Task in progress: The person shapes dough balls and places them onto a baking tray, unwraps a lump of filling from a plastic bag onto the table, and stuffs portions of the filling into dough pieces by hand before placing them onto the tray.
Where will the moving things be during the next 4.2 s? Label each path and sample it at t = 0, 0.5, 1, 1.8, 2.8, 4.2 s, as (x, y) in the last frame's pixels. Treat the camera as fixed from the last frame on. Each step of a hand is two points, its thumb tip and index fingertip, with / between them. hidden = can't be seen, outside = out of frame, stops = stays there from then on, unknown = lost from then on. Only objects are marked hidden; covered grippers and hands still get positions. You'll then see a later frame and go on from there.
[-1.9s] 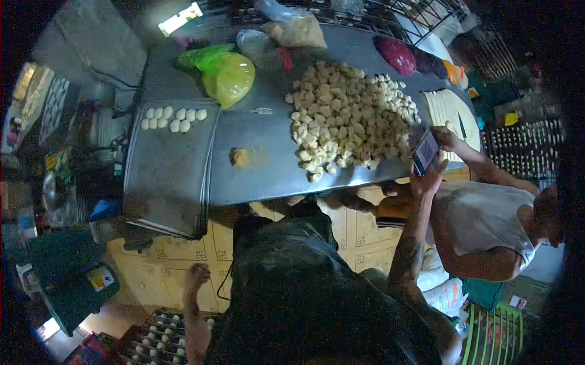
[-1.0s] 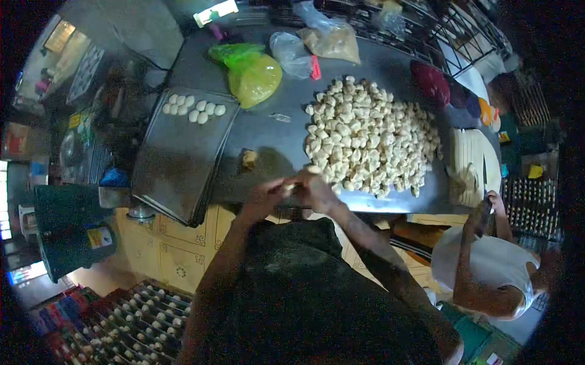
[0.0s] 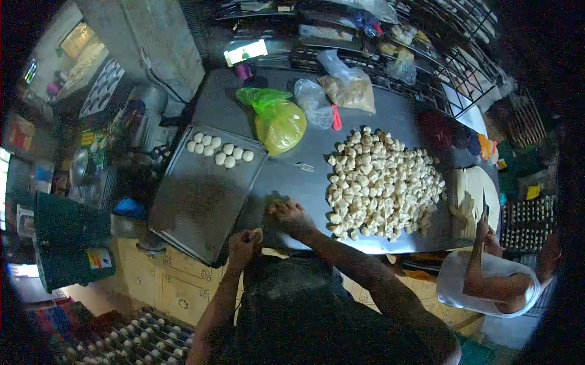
dough ball: (257, 235) (281, 224) (271, 202) (306, 219) (291, 209) (240, 164)
left hand: (256, 235)/(254, 237) (283, 238)/(277, 224) (269, 203)/(270, 202) (306, 222)/(307, 218) (286, 211)/(283, 199) (281, 220)/(285, 218)
right hand: (281, 214)/(276, 205) (294, 224)/(295, 226) (288, 213)/(289, 206) (315, 220)/(315, 214) (300, 215)/(297, 206) (311, 223)/(309, 212)

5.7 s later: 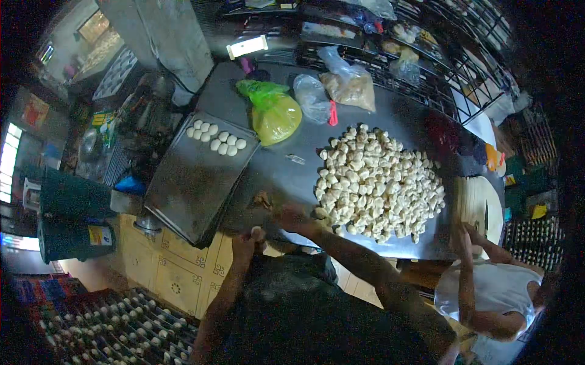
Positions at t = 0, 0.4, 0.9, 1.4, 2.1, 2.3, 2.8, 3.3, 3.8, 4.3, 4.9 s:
dough ball: (257, 233) (267, 202) (257, 193) (273, 207) (257, 211) (269, 220) (271, 205) (198, 173) (179, 153) stops
dough ball: hidden hidden hidden hidden hidden hidden hidden hidden hidden (316, 184) (227, 218)
left hand: (255, 231)/(258, 233) (266, 211)/(266, 203) (259, 194)/(261, 194) (270, 209)/(270, 208) (254, 209)/(257, 208) (268, 221)/(271, 217) (261, 212)/(259, 197) (196, 181)/(191, 172) (181, 163)/(180, 152) (250, 204)/(252, 200) (227, 222)/(227, 216)
right hand: (288, 204)/(284, 205) (275, 209)/(276, 201) (262, 220)/(263, 204) (281, 207)/(278, 205) (260, 215)/(259, 208) (279, 217)/(279, 212) (280, 211)/(279, 209) (214, 181)/(211, 171) (285, 213)/(285, 203) (313, 189)/(311, 178) (264, 203)/(264, 197)

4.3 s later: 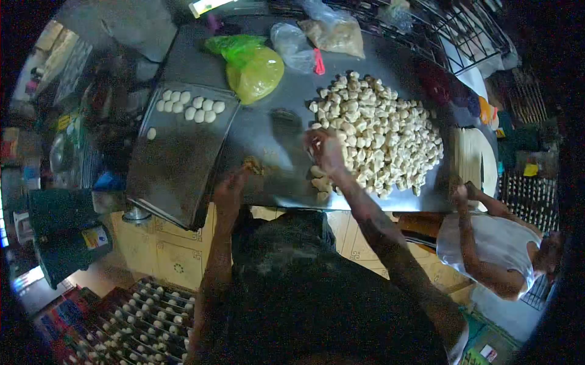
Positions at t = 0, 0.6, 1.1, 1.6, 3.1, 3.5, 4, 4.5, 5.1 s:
dough ball: (312, 141) (216, 193) (237, 207) (245, 206) (257, 182) (242, 183) (269, 183) (214, 167) (153, 143)
left hand: (241, 175)/(242, 170) (217, 198)/(216, 190) (236, 210)/(236, 207) (245, 209)/(245, 207) (259, 188)/(259, 178) (241, 182)/(243, 177) (272, 186)/(272, 180) (204, 177)/(207, 168) (157, 160)/(153, 149)
right hand: (309, 148)/(305, 136) (255, 169)/(254, 163) (267, 174)/(262, 168) (274, 183)/(266, 173) (265, 182)/(264, 177) (248, 186)/(248, 178) (276, 189)/(273, 182) (216, 168)/(209, 164) (245, 176)/(244, 168)

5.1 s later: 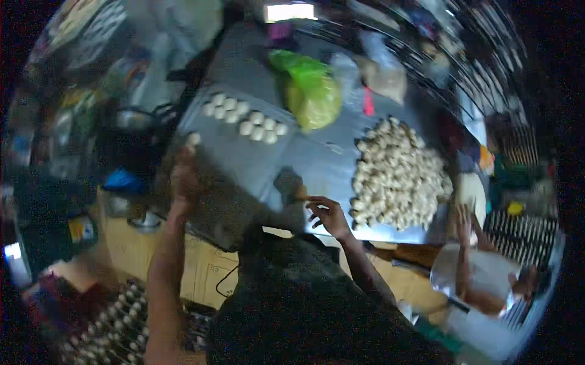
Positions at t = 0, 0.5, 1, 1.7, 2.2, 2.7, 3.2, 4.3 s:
dough ball: hidden (366, 164) (280, 224) (278, 228) (312, 225) (302, 195) (322, 207) (318, 208)
left hand: (191, 168)/(189, 155) (270, 202)/(260, 197) (289, 226)/(286, 222) (279, 229)/(278, 232) (305, 226)/(311, 215) (307, 196)/(301, 194) (322, 210)/(320, 206) (316, 210)/(315, 207)
right hand: (312, 209)/(307, 200) (364, 169)/(366, 161) (310, 209)/(306, 197) (309, 213)/(304, 198) (336, 220)/(331, 210) (313, 216)/(313, 203) (333, 212)/(328, 203) (323, 207)/(324, 201)

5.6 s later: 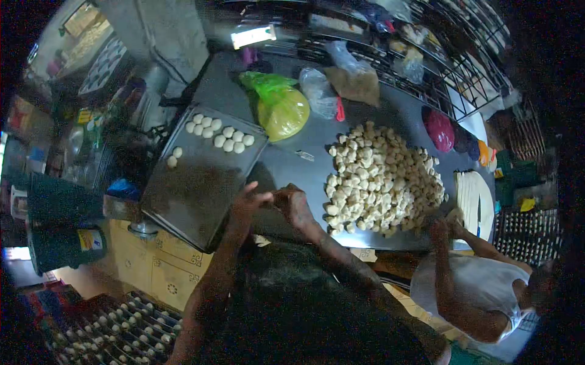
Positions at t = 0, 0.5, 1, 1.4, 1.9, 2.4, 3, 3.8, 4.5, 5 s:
dough ball: (273, 197) (188, 170) (188, 154) stops
dough ball: hidden hidden hidden (326, 188) (265, 210) (254, 227) (247, 229) (263, 238) (271, 197) (282, 202)
left hand: (256, 198)/(263, 185) (186, 172)/(189, 167) (188, 163)/(187, 151) (273, 202)/(275, 196) (264, 209)/(263, 204) (257, 225)/(256, 226) (249, 227)/(249, 230) (259, 237)/(261, 234) (266, 197)/(272, 201) (276, 200)/(278, 197)
right hand: (280, 200)/(276, 193) (205, 184)/(202, 176) (308, 208)/(307, 198) (325, 200)/(321, 187) (274, 224)/(272, 212) (277, 197)/(277, 187) (278, 192)/(277, 191) (288, 218)/(288, 213) (277, 214)/(281, 197) (290, 208)/(289, 201)

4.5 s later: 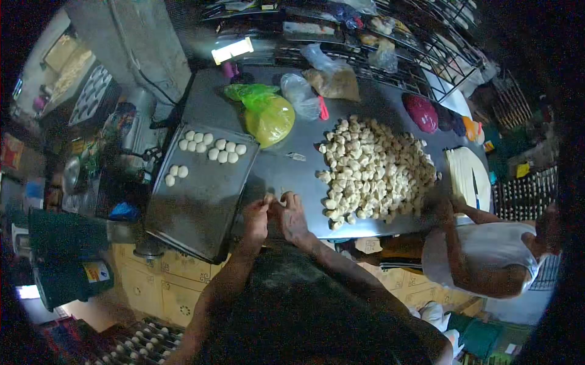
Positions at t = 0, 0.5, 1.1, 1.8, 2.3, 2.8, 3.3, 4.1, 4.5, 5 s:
dough ball: (271, 198) (281, 201) (310, 203) (288, 200) (200, 196) (179, 180) stops
dough piece: hidden hidden hidden hidden hidden hidden (297, 186) (241, 231) (265, 238) (270, 221)
left hand: (266, 198)/(272, 202) (276, 201)/(277, 198) (302, 203)/(301, 202) (290, 203)/(290, 197) (201, 199)/(203, 192) (187, 180)/(186, 171) (266, 217)/(267, 214) (245, 228)/(244, 233) (267, 237)/(266, 237) (267, 219)/(264, 227)
right hand: (279, 214)/(280, 198) (290, 206)/(288, 199) (317, 209)/(315, 200) (288, 210)/(286, 205) (207, 199)/(202, 192) (287, 210)/(284, 200) (306, 191)/(303, 183) (280, 216)/(273, 206) (295, 220)/(291, 216) (298, 215)/(292, 209)

